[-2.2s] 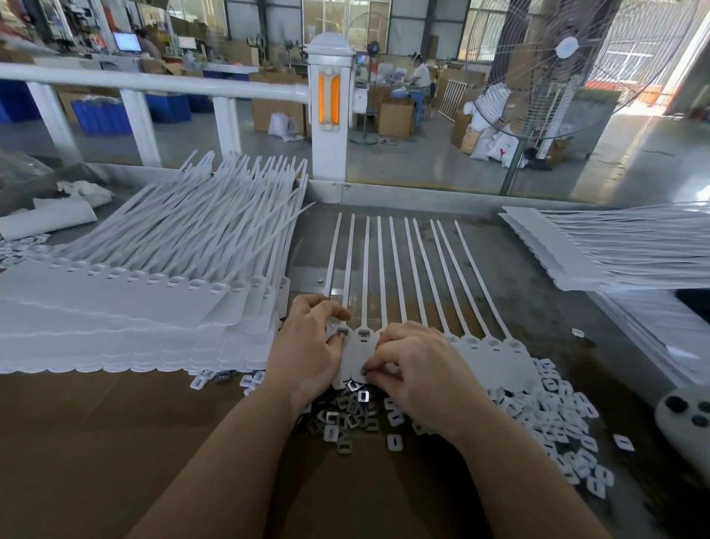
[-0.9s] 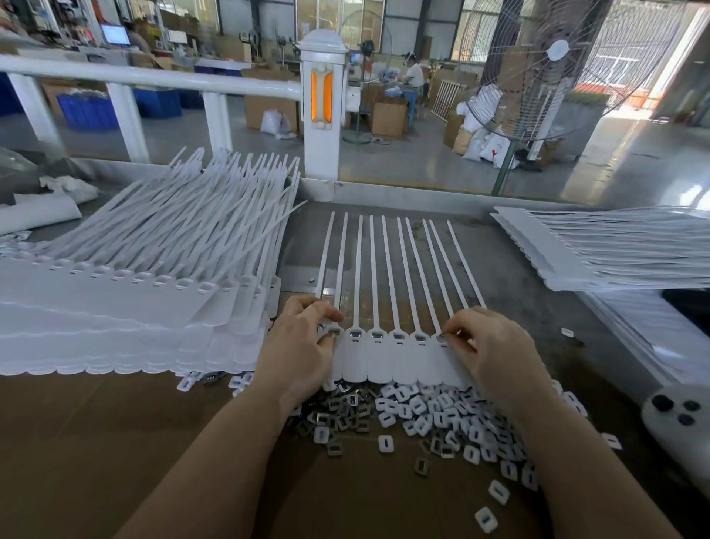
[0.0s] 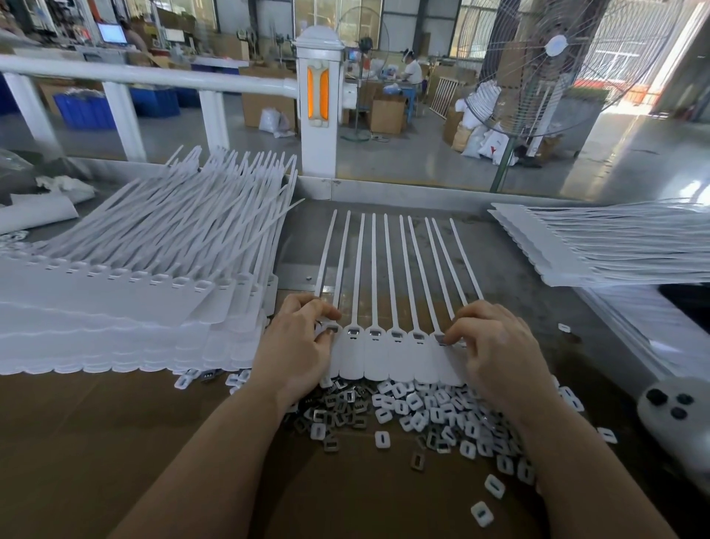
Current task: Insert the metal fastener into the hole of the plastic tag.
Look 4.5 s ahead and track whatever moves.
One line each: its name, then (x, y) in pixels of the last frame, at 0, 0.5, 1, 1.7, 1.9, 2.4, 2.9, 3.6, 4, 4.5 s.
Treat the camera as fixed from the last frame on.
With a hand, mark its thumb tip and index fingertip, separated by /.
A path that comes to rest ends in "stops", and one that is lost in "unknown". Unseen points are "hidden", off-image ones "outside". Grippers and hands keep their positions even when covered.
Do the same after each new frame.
small metal fastener: hidden hidden hidden hidden hidden hidden (347, 396) (469, 319) (463, 334) (462, 338)
right hand: (462, 343)/(443, 346) (465, 339)/(442, 339) (448, 339)/(437, 337) (438, 330)/(437, 330) (456, 334)/(446, 329) (424, 340)/(412, 335) (341, 394)/(332, 383) (472, 321)/(464, 310) (467, 326)/(464, 327) (468, 327)/(450, 325)

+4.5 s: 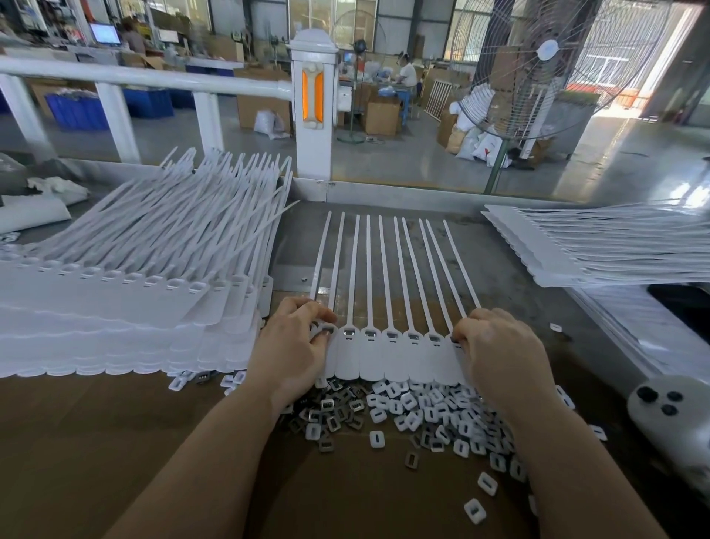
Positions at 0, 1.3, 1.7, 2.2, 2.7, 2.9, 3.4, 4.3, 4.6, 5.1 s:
small metal fastener: hidden (357, 392) (417, 330) (478, 333) (475, 337) stops
right hand: (461, 327)/(443, 325) (350, 386)/(340, 384) (414, 331)/(408, 329) (485, 328)/(474, 330) (480, 331)/(471, 327) (491, 326)/(474, 324) (505, 330)/(473, 334) (505, 335)/(474, 335) (496, 334)/(477, 328) (486, 332)/(472, 334)

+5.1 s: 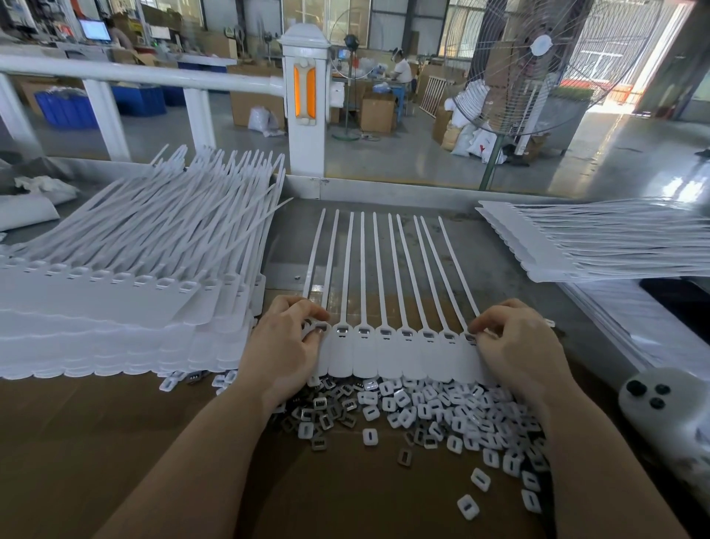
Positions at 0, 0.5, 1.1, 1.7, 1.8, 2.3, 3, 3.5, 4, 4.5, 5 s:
small metal fastener: hidden hidden hidden (333, 407) (334, 405) (367, 363) (491, 334) (491, 336) stops
small metal fastener: hidden hidden hidden hidden hidden hidden hidden hidden hidden (365, 401) (374, 349)
right hand: (480, 329)/(466, 331) (479, 318)/(470, 326) (485, 317)/(474, 313) (327, 406)/(314, 385) (327, 399)/(314, 385) (364, 363)/(364, 363) (496, 327)/(489, 325) (514, 327)/(492, 321) (478, 325)/(464, 320) (357, 410)/(353, 392) (374, 347)/(362, 345)

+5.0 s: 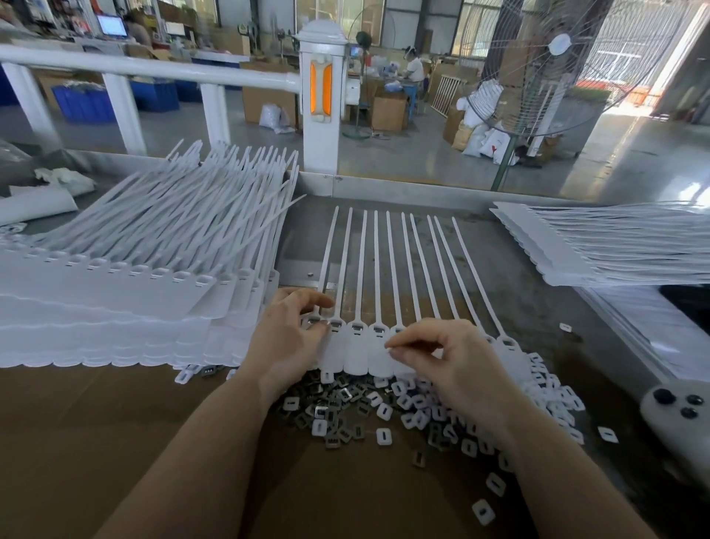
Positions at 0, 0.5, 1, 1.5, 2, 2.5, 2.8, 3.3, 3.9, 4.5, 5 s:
strip of white plastic tags: (409, 318) (420, 302) (401, 301) (411, 312) stops
small metal fastener: (388, 348) (347, 318) (329, 315) (320, 324) stops
left hand: (328, 315)/(336, 300) (346, 306)/(356, 311) (334, 306)/(337, 309) (310, 303)/(311, 308) (315, 310)/(319, 309) (310, 307)/(312, 307) (309, 306)/(310, 308) (311, 299)/(315, 301) (310, 308)/(311, 316) (311, 308)/(316, 311) (299, 316)/(322, 314)
right hand: (389, 346)/(377, 344) (361, 318)/(358, 307) (367, 328)/(356, 313) (369, 331)/(356, 318) stops

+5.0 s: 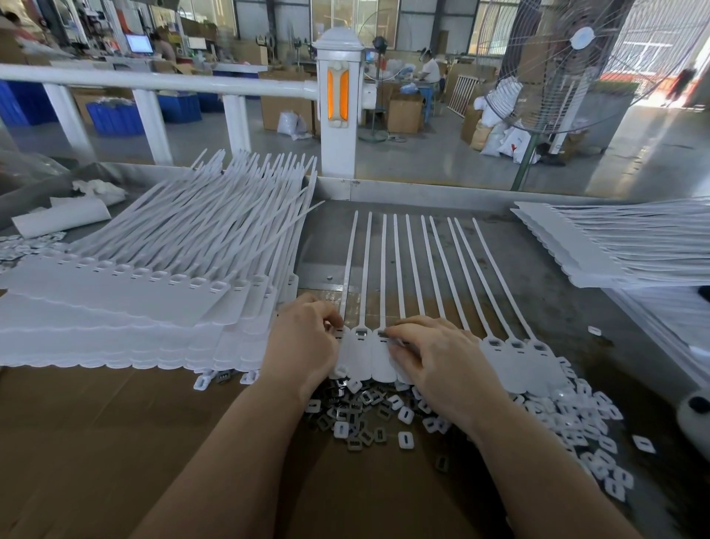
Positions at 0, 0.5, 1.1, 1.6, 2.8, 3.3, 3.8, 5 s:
small white plastic cap: hidden hidden hidden (349, 392) (385, 322) (385, 329) (396, 347) hidden
left hand: (319, 319)/(342, 317) (331, 318)/(342, 317) (325, 320)/(344, 324) (324, 321)/(342, 323) (387, 335)/(385, 314) (389, 338)/(387, 316) (396, 352)/(405, 342) (424, 411)/(429, 397)
right hand: (390, 336)/(376, 323) (388, 335)/(375, 322) (388, 334)/(375, 320) (347, 393)/(335, 384) (382, 331)/(386, 308) (385, 328)/(390, 306) (403, 316)/(401, 305) (406, 314)/(407, 303)

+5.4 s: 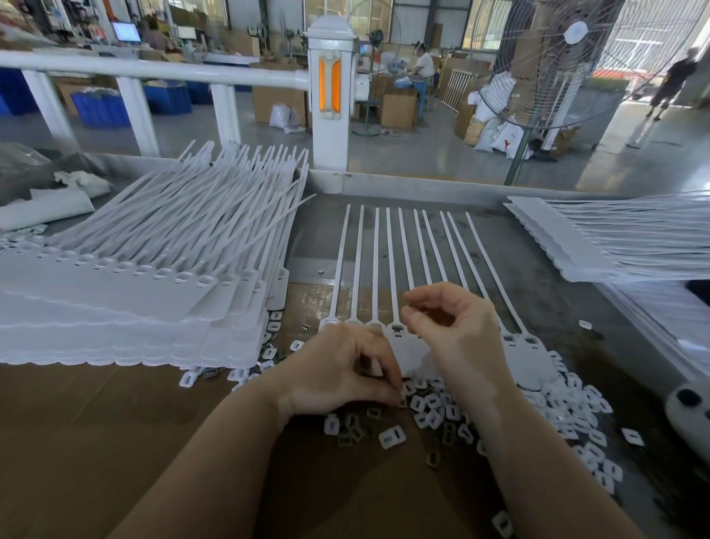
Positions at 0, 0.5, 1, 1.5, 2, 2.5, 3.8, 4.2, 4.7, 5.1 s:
small white plastic cap: (401, 400) (362, 312) (372, 319) (374, 321) (342, 313) (351, 322) (355, 326) stops
left hand: (406, 398)/(406, 391) (360, 315)/(363, 305) (370, 318)/(375, 313) (373, 320)/(381, 315) (339, 305)/(343, 307) (349, 309)/(351, 314) (347, 313)/(362, 308) (352, 316)/(367, 309) (342, 317)/(364, 314) (331, 319)/(358, 315)
right hand: (400, 307)/(400, 298) (381, 317)/(374, 304) (377, 319)/(370, 310) (379, 321)/(372, 313) (387, 315)/(384, 308) (387, 322)/(383, 317) stops

